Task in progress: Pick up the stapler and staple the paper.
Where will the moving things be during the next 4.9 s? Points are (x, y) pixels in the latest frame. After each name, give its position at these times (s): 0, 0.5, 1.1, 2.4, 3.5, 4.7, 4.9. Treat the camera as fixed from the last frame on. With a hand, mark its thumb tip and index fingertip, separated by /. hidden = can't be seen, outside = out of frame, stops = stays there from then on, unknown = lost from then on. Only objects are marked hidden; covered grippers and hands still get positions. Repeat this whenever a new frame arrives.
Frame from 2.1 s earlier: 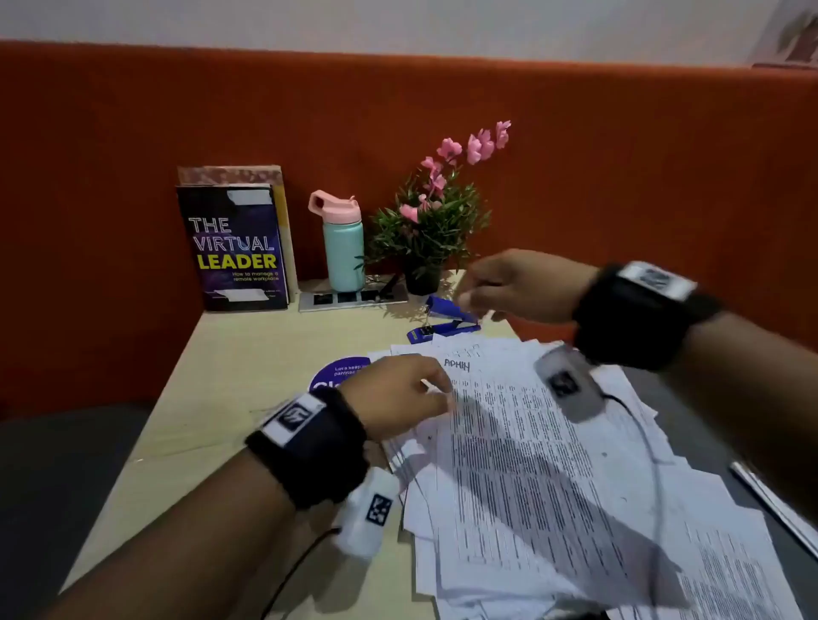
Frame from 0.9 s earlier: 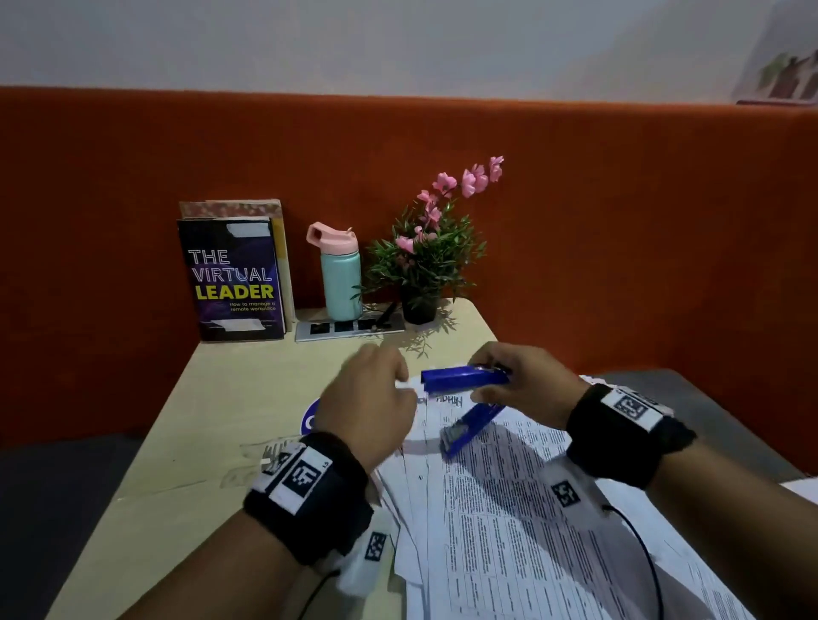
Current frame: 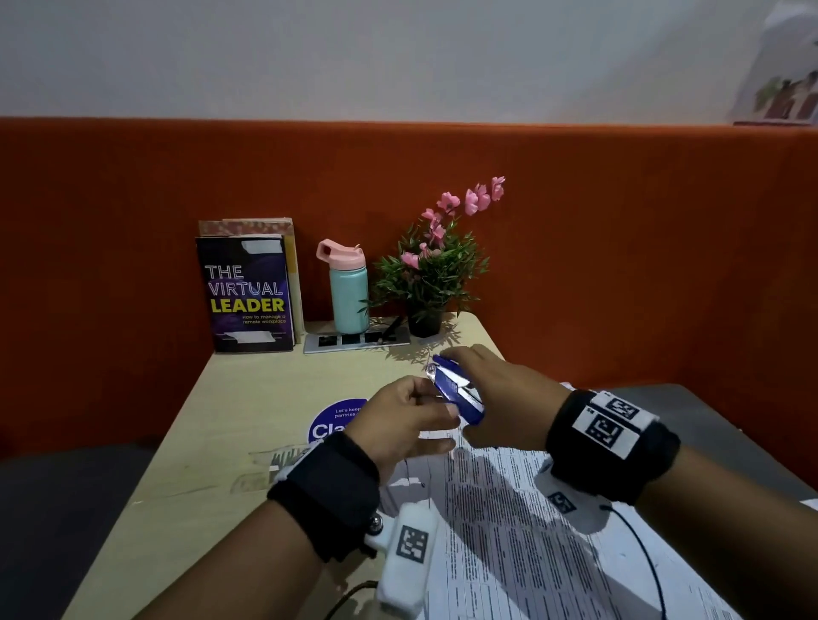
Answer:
blue stapler: (458, 390) (474, 389) (521, 442) (467, 446) (461, 429) (456, 430) (456, 436)
paper packet with ADMIN on its top corner: (511, 537) (511, 537) (511, 537) (492, 520) (491, 510) (479, 515) (487, 517)
left hand: (456, 412)/(450, 395) (429, 371)/(434, 382) (444, 372)/(448, 377) (434, 408)/(422, 414) (433, 401)/(426, 421) (419, 402)/(420, 408) (414, 418)/(422, 418)
right hand: (461, 434)/(440, 356) (485, 431)/(457, 360) (514, 416)/(475, 387) (487, 454)/(451, 419) (472, 448)/(430, 403) (465, 447)/(425, 410) (467, 453)/(428, 415)

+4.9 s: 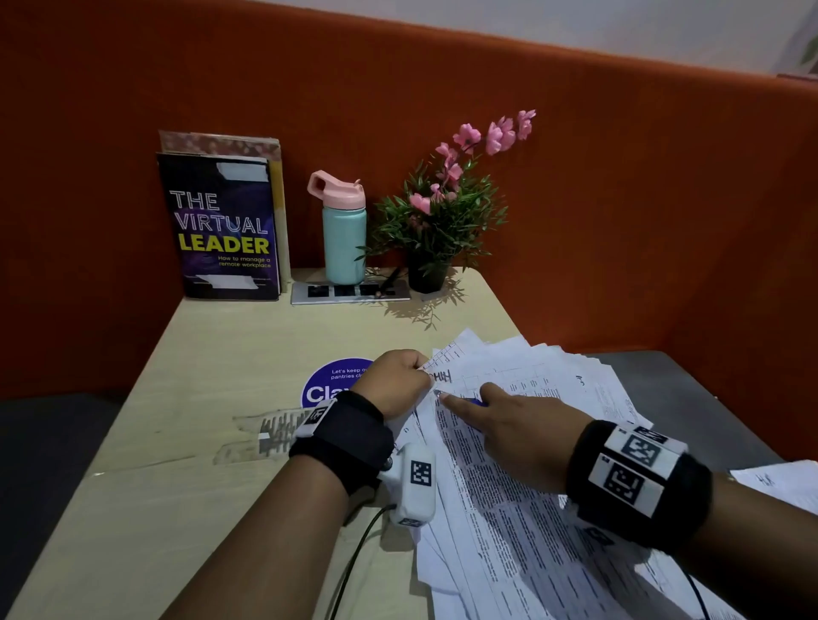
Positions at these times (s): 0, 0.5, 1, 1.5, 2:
blue stapler: (473, 404) (471, 401) (469, 422) (451, 391) (446, 386)
right hand: (485, 423)/(442, 380) (477, 418)/(438, 375) (473, 422)/(433, 380) (460, 410)/(417, 378) (456, 406)/(414, 377)

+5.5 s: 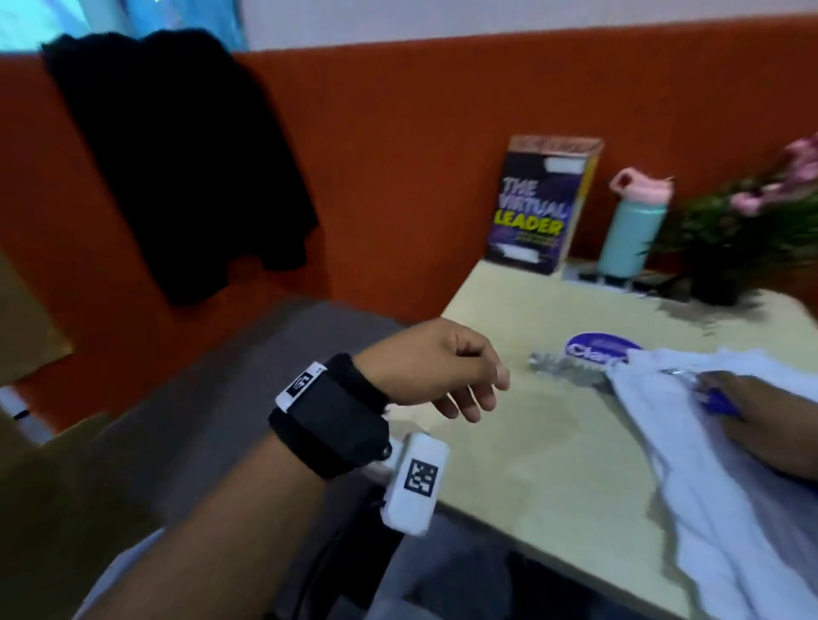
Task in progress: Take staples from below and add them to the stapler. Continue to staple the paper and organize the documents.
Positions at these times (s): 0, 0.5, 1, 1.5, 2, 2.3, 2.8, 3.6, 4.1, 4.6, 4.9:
blue stapler: hidden (715, 396) (737, 331) (711, 317) (757, 297) (732, 295) (717, 287) (668, 289) (693, 286) (784, 247) outside
paper packet with ADMIN on its top corner: (748, 492) (760, 523) (741, 493) (723, 484) (722, 470) (726, 470) (712, 473) (722, 473) (715, 463) (685, 433) (673, 424)

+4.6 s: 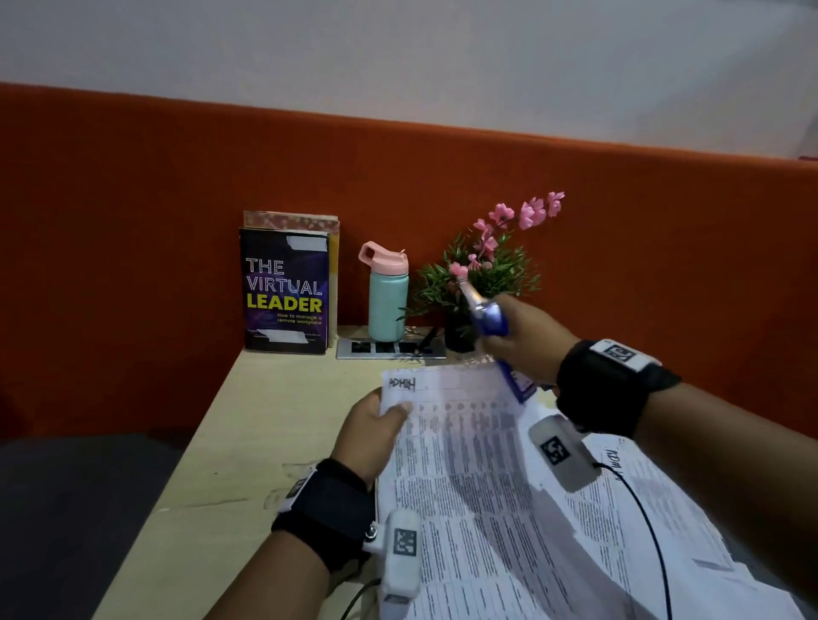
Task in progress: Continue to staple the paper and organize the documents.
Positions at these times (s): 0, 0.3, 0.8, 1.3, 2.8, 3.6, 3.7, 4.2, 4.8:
blue stapler: (496, 332) (537, 387) (457, 353) (423, 365) (573, 509) stops
paper packet with ADMIN on its top corner: (473, 492) (464, 482) (472, 501) (483, 504) (364, 354) (386, 366) (380, 364) (395, 364) (395, 382)
left hand: (408, 398)/(420, 395) (399, 396)/(409, 393) (406, 399)/(415, 398) (415, 391)/(424, 398) (287, 292)/(289, 284) (309, 335)/(303, 362) (303, 335)/(295, 363) (317, 334)/(312, 362) (321, 345)/(320, 364)
right hand: (478, 341)/(483, 326) (519, 376)/(527, 368) (450, 363)/(438, 342) (431, 380)/(418, 357) (425, 298)/(420, 277) (449, 322)/(446, 313) (481, 342)/(489, 337) (543, 508)/(549, 468) (340, 238)/(324, 235)

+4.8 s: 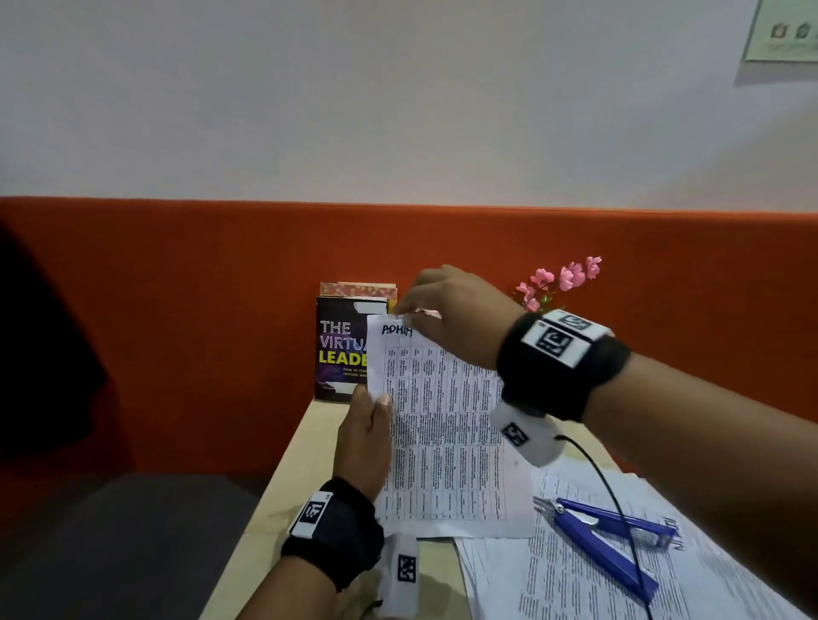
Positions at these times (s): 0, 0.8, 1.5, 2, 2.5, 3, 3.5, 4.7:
blue stapler: (611, 539) (611, 539) (611, 539) (611, 539) (590, 543) (612, 470) (480, 258) (526, 426)
paper packet with ADMIN on its top corner: (447, 428) (450, 439) (451, 435) (446, 436) (432, 423) (455, 431) (468, 439) (424, 479)
left hand: (385, 395)/(384, 412) (393, 370)/(392, 357) (389, 346)/(399, 351) (390, 401)/(390, 421) (366, 395)/(367, 410) (383, 406)/(390, 414) (403, 401)/(408, 415) (353, 444)/(354, 446)
right hand: (404, 311)/(392, 308) (392, 321)/(394, 326) (392, 311)/(388, 307) (390, 322)/(394, 335) (576, 592)/(595, 512) (624, 502)/(622, 479) (486, 245)/(488, 239) (492, 398)/(512, 404)

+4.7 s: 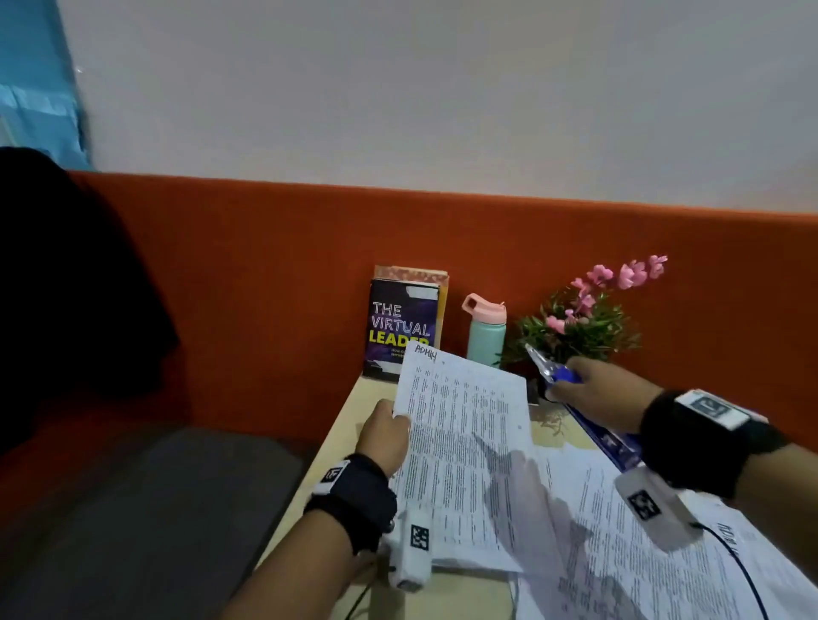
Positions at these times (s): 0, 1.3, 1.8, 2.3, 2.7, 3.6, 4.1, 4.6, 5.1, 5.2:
blue stapler: (588, 409) (583, 500) (583, 510) (586, 506) (584, 501) (563, 493) (559, 480) (557, 466) (550, 465) (550, 465)
paper packet with ADMIN on its top corner: (467, 458) (392, 439) stops
paper packet with ADMIN along its side: (633, 550) (676, 593) (718, 608) (662, 587) (610, 544) (580, 525) (576, 492) (571, 483) (571, 477) (570, 475)
left hand: (402, 417)/(402, 419) (546, 464)/(534, 443) (556, 454)/(559, 450) (522, 450)/(517, 445) (526, 450)/(519, 455) (527, 453)/(522, 463) (532, 446)/(532, 454) (530, 454)/(526, 449) (527, 452)/(520, 451) (528, 452)/(519, 451)
right hand: (545, 385)/(565, 393) (565, 507)/(590, 511) (565, 518)/(566, 481) (571, 511)/(554, 472) (566, 498)/(548, 476) (558, 488)/(533, 462) (558, 481)/(529, 448) (565, 487)/(526, 444) stops

